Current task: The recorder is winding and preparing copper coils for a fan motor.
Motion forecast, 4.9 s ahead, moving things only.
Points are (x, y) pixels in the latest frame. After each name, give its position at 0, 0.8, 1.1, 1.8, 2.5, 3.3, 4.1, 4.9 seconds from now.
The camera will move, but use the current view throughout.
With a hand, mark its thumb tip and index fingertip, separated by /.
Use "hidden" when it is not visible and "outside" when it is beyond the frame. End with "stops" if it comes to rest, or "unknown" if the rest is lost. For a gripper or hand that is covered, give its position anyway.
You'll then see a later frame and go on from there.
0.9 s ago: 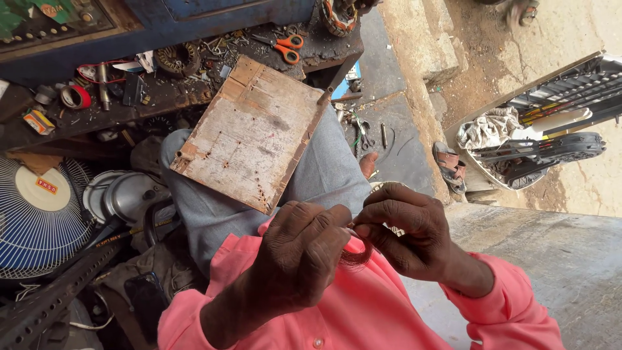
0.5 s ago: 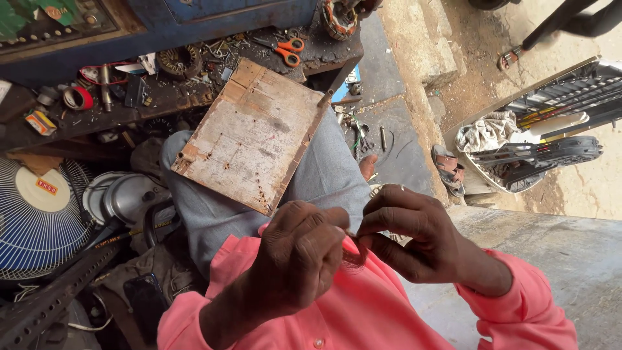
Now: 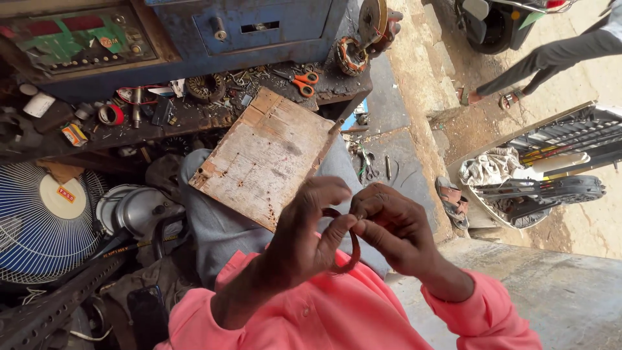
copper wire coil: (342, 247) (361, 233) (346, 226) (340, 220) (338, 210) (359, 214) (372, 217) (372, 227)
orange-handled scissors: (298, 81) (298, 81) (298, 81) (300, 79) (449, 177) (373, 260) (376, 254) (379, 259)
left hand: (352, 221)/(345, 200) (357, 222)/(359, 215) (349, 210)/(348, 199) (331, 217)/(325, 209) (324, 201)/(328, 194) (343, 213)/(344, 205) (360, 218)/(358, 214) (366, 230)/(364, 225)
right hand: (359, 227)/(357, 223) (372, 204)/(371, 196) (378, 97)/(380, 91) (308, 87)/(306, 81) (432, 198)/(419, 194) (398, 296)/(347, 268) (389, 290)/(346, 247) (388, 295)/(354, 253)

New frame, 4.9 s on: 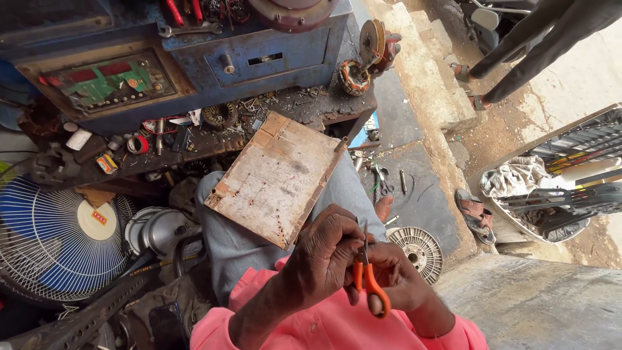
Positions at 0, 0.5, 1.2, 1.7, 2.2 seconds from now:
copper wire coil: (363, 239) (343, 237) (330, 243) (335, 228) (353, 238)
orange-handled scissors: (367, 269) (392, 304) (320, 107) (313, 111) (313, 111)
left hand: (359, 241)/(355, 236) (340, 252)/(337, 233) (313, 257)/(312, 227) (321, 242)/(319, 203) (336, 247)/(346, 217)
right hand: (382, 307)/(351, 265) outside/(367, 310) (327, 109)/(331, 109) (370, 219)/(336, 202) (392, 233)/(366, 239)

